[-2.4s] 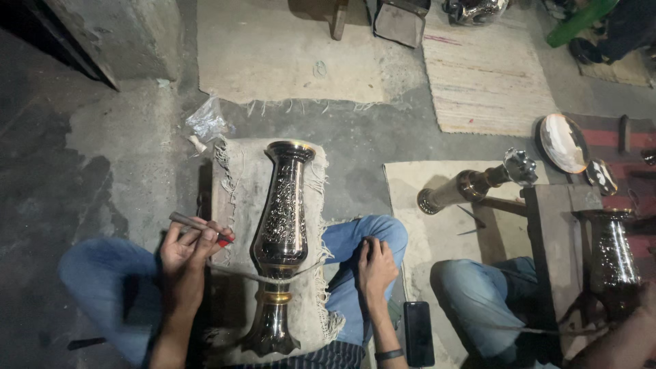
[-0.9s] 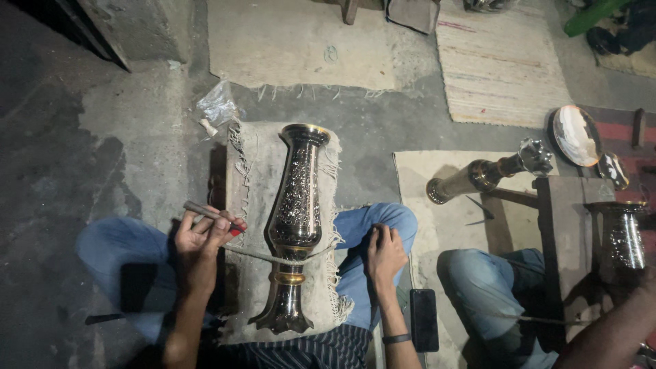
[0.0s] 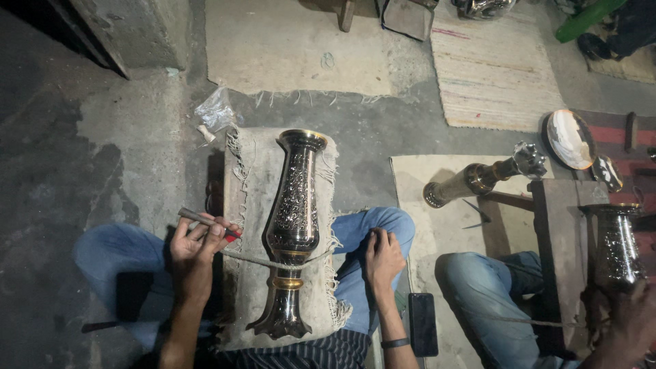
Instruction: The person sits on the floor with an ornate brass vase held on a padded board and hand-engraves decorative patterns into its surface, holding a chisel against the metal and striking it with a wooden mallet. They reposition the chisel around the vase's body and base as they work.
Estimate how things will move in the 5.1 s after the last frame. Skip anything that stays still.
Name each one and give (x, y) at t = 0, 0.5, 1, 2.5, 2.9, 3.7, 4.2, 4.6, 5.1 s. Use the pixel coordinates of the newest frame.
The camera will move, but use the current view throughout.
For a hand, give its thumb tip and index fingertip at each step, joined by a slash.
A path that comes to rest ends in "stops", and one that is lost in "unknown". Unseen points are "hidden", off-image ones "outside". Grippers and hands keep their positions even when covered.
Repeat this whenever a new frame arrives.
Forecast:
metal chisel with red tape: (208, 222) (207, 223) (207, 224) (217, 218) (202, 224) (227, 209) (291, 209) (294, 215) (303, 207)
flat wooden mallet: hidden hidden hidden (615, 320) (441, 201) (365, 207) (368, 197) (352, 131) (311, 174)
left hand: (220, 225)/(212, 219) (218, 225)/(210, 218) (219, 227)/(211, 219) (228, 222)/(218, 215) (213, 229)/(204, 221) (240, 215)/(231, 204) (302, 220)/(296, 214) (301, 218)/(300, 210) (309, 219)/(306, 191)
right hand: (373, 229)/(374, 226) (373, 228)/(374, 225) (373, 227)/(374, 223) (609, 315)/(560, 297) (418, 237)/(415, 231) (359, 245)/(360, 224) (357, 233)/(357, 232) (366, 179)/(374, 153) (355, 181)/(335, 144)

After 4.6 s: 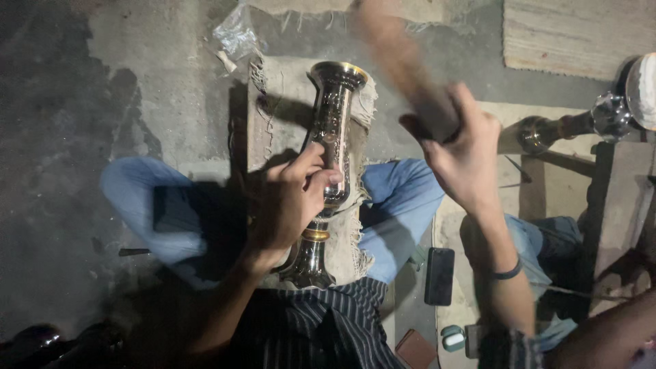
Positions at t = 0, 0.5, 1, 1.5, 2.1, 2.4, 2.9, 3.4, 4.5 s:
metal chisel with red tape: (326, 166) (336, 157) (352, 157) (348, 156) (319, 166) (312, 158) (320, 162) (342, 159) (315, 164)
flat wooden mallet: (406, 68) (349, 120) (400, 116) (406, 91) (344, 135) (341, 105) (333, 121) (396, 76) (317, 131)
left hand: (333, 170)/(333, 160) (341, 172)/(341, 139) (346, 165)/(358, 137) (340, 170)/(349, 143) (322, 174)/(322, 165) (315, 172)/(313, 173) (318, 168)/(322, 154) (332, 169)/(346, 150) (312, 174)/(315, 168)
right hand: (415, 130)/(430, 98) (400, 131)/(382, 84) (421, 159)/(422, 105) (418, 155)/(417, 104) (420, 137)/(380, 93) (407, 128)/(374, 73) (400, 119)/(371, 82) (406, 131)/(405, 72) (378, 120)/(336, 79)

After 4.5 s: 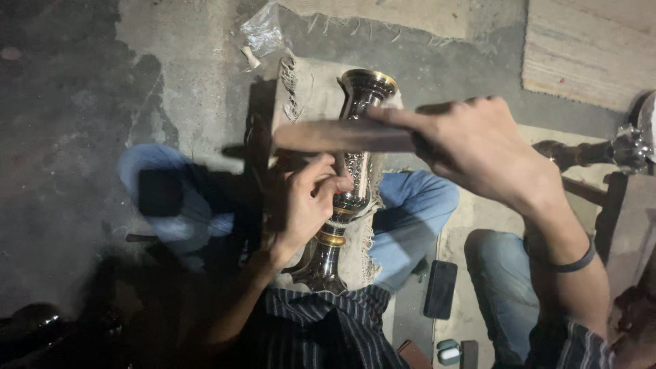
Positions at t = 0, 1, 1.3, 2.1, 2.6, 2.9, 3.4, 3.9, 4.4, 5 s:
metal chisel with red tape: (339, 169) (344, 162) (347, 159) (329, 165) (319, 157) (325, 156) (342, 156) (341, 153) (321, 161) (310, 167)
flat wooden mallet: (351, 137) (346, 122) (402, 66) (341, 116) (334, 99) (327, 105) (371, 88) (350, 79) (320, 113) (273, 98)
left hand: (335, 178)/(338, 173) (345, 167)/(347, 167) (340, 169)/(352, 158) (330, 177)/(326, 164) (330, 169)/(327, 166) (332, 168)/(324, 152) (343, 167)/(347, 162) (340, 165)/(340, 167) (328, 175)/(327, 172) (323, 178)/(321, 175)
right hand: (412, 132)/(377, 88) (420, 141)/(378, 95) (430, 131)/(419, 75) (406, 118)/(370, 75) (416, 107)/(371, 65) (402, 103)/(351, 74) (407, 132)/(393, 69) (422, 128)/(378, 85) (389, 100)/(334, 74) (360, 100)/(298, 57)

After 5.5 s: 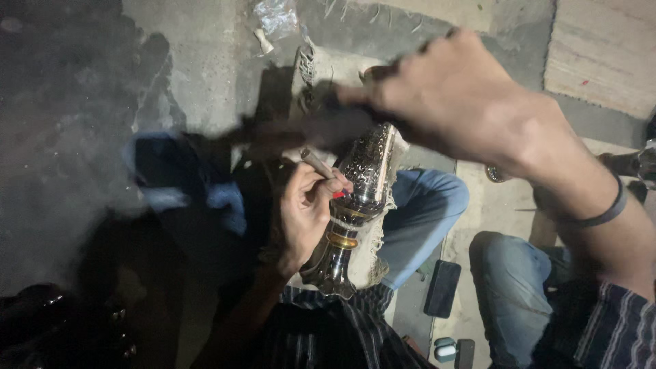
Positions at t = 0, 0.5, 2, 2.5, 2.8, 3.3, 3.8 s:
metal chisel with red tape: (323, 169) (319, 174) (313, 219) (301, 221) (303, 218) (316, 233) (295, 222)
flat wooden mallet: (313, 131) (284, 113) (396, 190) (401, 235) (339, 286) (340, 274) (325, 309)
engraved black and brass vase: (362, 181) (362, 181) (362, 181) (362, 181) (360, 198) (360, 194) (364, 212)
grey rope strap: (348, 227) (348, 227) (351, 269) (364, 294) stops
left hand: (334, 184)/(334, 175) (329, 183)/(331, 180) (311, 235)/(317, 226) (303, 229)/(309, 220) (317, 227)/(310, 213) (331, 241)/(327, 230) (311, 227)/(301, 217)
right hand: (395, 107)/(350, 84) (401, 104)/(337, 79) (366, 230)/(380, 211) (374, 263)/(390, 249) (359, 303)/(369, 282) (355, 291)/(361, 277) (353, 314)/(360, 295)

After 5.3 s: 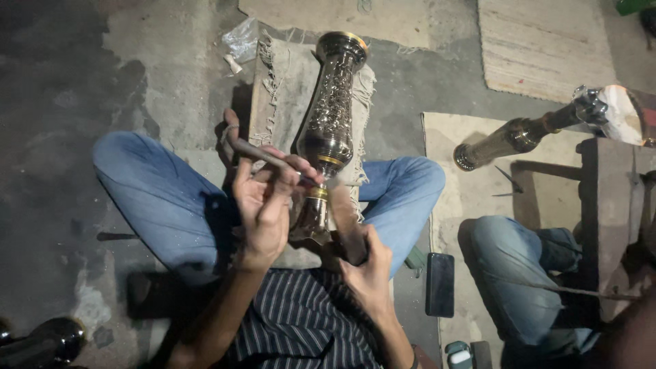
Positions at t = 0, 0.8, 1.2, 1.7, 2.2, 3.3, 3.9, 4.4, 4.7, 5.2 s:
metal chisel with red tape: (275, 161) (284, 165) (292, 151) (289, 177) (334, 151) (353, 159) (341, 173) (366, 154) (374, 158) (382, 157)
flat wooden mallet: (347, 222) (367, 227) (401, 194) (376, 166) (385, 209) (399, 143) (387, 167) (407, 182) (422, 169) (427, 167)
grey rope strap: (330, 182) (330, 182) (330, 182) (319, 184) (253, 168) stops
left hand: (289, 174)/(279, 155) (300, 172)/(291, 155) (309, 162)/(302, 146) (273, 186)/(287, 172) (339, 164)/(343, 144) (340, 166)/(345, 157) (328, 171)/(339, 168) (356, 169)/(376, 142) (360, 160)/(391, 139) (363, 163)/(377, 159)
right hand: (336, 251)/(352, 230) (340, 253)/(345, 235) (356, 221)/(364, 202) (344, 195)/(357, 183) (363, 230)/(376, 221) (438, 158)/(437, 127) (447, 188)/(441, 146) (383, 210)/(397, 196) (396, 197)/(410, 179) (400, 190)/(425, 164)

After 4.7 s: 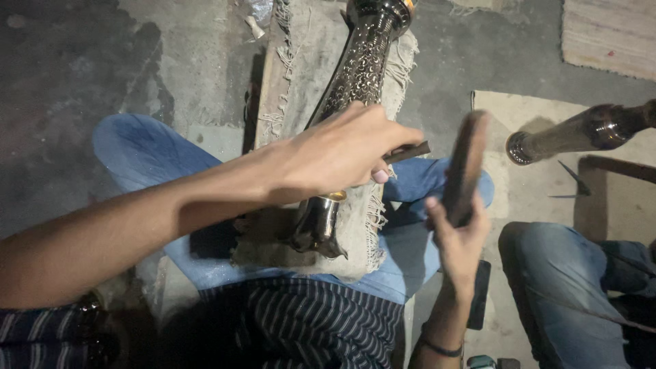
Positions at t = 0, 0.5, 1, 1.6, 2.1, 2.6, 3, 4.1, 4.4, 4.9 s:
metal chisel with red tape: (402, 155) (414, 153) (411, 167) (407, 161) (420, 163) (408, 146) (388, 133) (394, 143) (396, 145) (398, 154)
flat wooden mallet: (464, 168) (471, 166) (461, 182) (466, 169) (455, 160) (491, 164) (446, 63) (464, 169) (529, 150) (457, 160)
left hand: (384, 157)/(427, 132) (388, 159)/(406, 156) (386, 173)/(403, 167) (382, 166)/(416, 150) (395, 163)/(421, 156) (372, 153)/(410, 126) (356, 155)/(394, 120) (368, 155)/(398, 130) (357, 151)/(410, 119) (367, 160)/(413, 134)
right hand: (427, 199)/(448, 178) (434, 191)/(470, 161) (412, 205)/(453, 174) (428, 190)/(464, 177) (425, 196)/(455, 164) (454, 183)/(520, 136) (440, 135)/(446, 71) (423, 203)/(454, 174) (467, 184)/(516, 156) (436, 203)/(464, 154)

